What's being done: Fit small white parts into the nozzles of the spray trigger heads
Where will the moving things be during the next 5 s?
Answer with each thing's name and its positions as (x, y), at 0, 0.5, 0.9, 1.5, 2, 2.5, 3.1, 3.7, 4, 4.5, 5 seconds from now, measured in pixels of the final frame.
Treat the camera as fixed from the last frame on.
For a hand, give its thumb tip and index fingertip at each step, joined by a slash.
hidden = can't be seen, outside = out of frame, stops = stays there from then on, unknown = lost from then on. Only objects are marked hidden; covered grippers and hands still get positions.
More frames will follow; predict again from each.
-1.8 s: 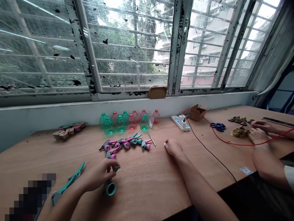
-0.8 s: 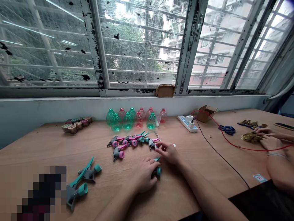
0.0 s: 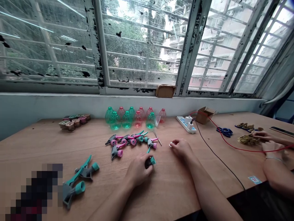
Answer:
teal and grey spray head: (149, 161) (145, 156) (145, 157) (147, 159) (146, 160) (141, 154) (132, 152) (129, 152) stops
teal and grey spray head: (88, 171) (88, 171) (88, 171) (88, 171) (88, 171) (88, 171) (88, 171) (100, 165) (115, 153) (155, 163) (152, 158)
small white washer: (170, 145) (149, 155) (148, 157) hidden hidden hidden hidden hidden hidden hidden hidden
small white washer: (172, 145) (172, 145) (172, 145) (172, 145) (172, 145) (172, 145) (172, 145) (171, 145) (171, 145) (169, 142) (160, 145)
left hand: (151, 166)/(154, 158) (148, 161)/(150, 149) (148, 161)/(150, 150) (148, 163)/(152, 158) (148, 162)/(152, 157) (139, 157)/(144, 151) (131, 155)/(134, 143) (96, 167)/(104, 158) (114, 155)/(117, 147) (150, 169)/(155, 163) (153, 163)/(153, 155)
right hand: (172, 144)/(172, 144) (150, 159)/(148, 154) (151, 157)/(149, 155) (151, 159)/(149, 159) (151, 158)/(150, 160) (156, 145)/(156, 148) (171, 146)/(172, 146) (171, 146)/(171, 145) (172, 146)/(171, 145) (168, 142)/(168, 142) (161, 145)/(160, 146)

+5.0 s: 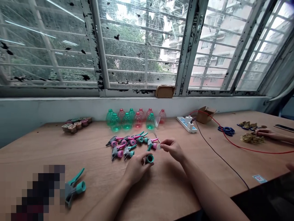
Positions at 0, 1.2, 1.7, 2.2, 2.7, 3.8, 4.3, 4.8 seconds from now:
teal and grey spray head: (148, 159) (147, 161) (147, 162) (148, 162) (148, 161) (139, 151) stops
teal and grey spray head: (73, 190) (73, 190) (73, 190) (73, 190) (73, 190) (73, 190) (73, 190) (109, 177)
small white washer: (159, 146) (150, 160) hidden hidden hidden hidden hidden hidden
left hand: (152, 163)/(153, 155) (152, 166)/(155, 160) (152, 165)/(155, 160) (151, 166)/(156, 160) (152, 166)/(157, 160) (141, 158)/(148, 147) (111, 159)/(117, 153) (105, 181)/(116, 172)
right hand: (160, 146)/(159, 146) (150, 161)/(150, 163) (152, 162)/(151, 163) (153, 162)/(150, 163) (152, 162)/(152, 164) (172, 146)/(171, 144) (173, 146)/(172, 146) (171, 146)/(170, 144)

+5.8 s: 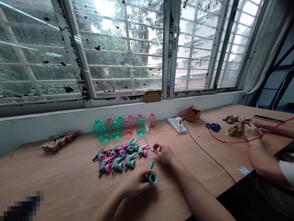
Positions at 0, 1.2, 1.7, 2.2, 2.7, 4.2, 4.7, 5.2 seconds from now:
teal and grey spray head: (150, 177) (138, 165) (139, 167) (139, 170) (141, 171) (143, 171) stops
small white washer: (153, 150) (139, 163) hidden hidden hidden hidden hidden hidden
left hand: (150, 186)/(156, 182) (141, 169)/(144, 158) (141, 168)/(144, 160) (140, 172)/(145, 164) (142, 173)/(145, 167) stops
right hand: (154, 150)/(153, 150) (142, 163)/(142, 163) (142, 164)/(143, 164) (142, 169)/(142, 168) (143, 170)/(142, 169) (145, 169)/(144, 170) (144, 168)/(144, 170) (144, 170)/(142, 169)

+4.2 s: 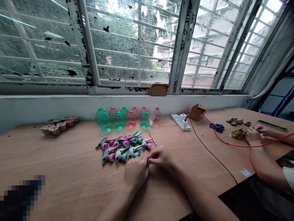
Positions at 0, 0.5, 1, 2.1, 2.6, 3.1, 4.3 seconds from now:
teal and grey spray head: (133, 152) (133, 152) (133, 152) (126, 144) (124, 143) (119, 149) (119, 149)
teal and grey spray head: (148, 162) (148, 162) (148, 162) (133, 152) stops
left hand: (146, 164)/(149, 159) (146, 164)/(149, 158) (146, 164)/(148, 159) (126, 148)/(130, 140) (122, 149)/(126, 142) (150, 168)/(158, 165) (153, 175)/(157, 170)
right hand: (149, 160)/(148, 161) (149, 159)/(148, 161) (148, 162)/(146, 161) (154, 144)/(155, 148) (157, 141)/(157, 146) (156, 144)/(157, 149) (156, 141)/(157, 142)

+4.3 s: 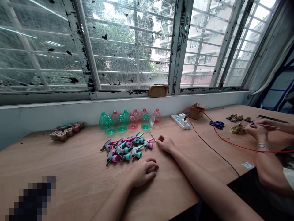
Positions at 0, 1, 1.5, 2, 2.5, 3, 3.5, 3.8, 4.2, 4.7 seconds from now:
thin metal tweezers: (154, 138) (154, 138) (154, 139) (154, 138) (154, 139) (154, 138) (162, 137) (163, 136) (162, 138) (156, 140)
right hand: (158, 141)/(159, 142) (157, 142)/(158, 145) (157, 142)/(159, 145) (158, 142)/(158, 145) (158, 142)/(158, 146) (158, 142)/(158, 142) (162, 140)/(165, 138) (165, 140)/(166, 141) (165, 139)/(166, 140) (153, 144)/(154, 138)

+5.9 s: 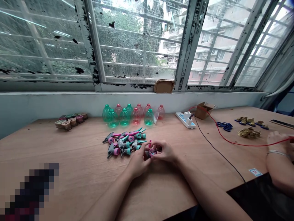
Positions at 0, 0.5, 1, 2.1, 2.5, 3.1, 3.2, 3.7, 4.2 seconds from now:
thin metal tweezers: (155, 144) (160, 138) (159, 154) (158, 157) (158, 157) (158, 157) (157, 157) stops
left hand: (152, 159)/(153, 143) (150, 161)/(154, 156) stops
right hand: (152, 158)/(150, 150) (159, 140)/(156, 141) (163, 154)/(162, 156) (162, 156)/(166, 162) (161, 158)/(166, 164) (160, 158)/(160, 165) (159, 158)/(161, 165) (159, 159)/(157, 164) (156, 159)/(152, 160)

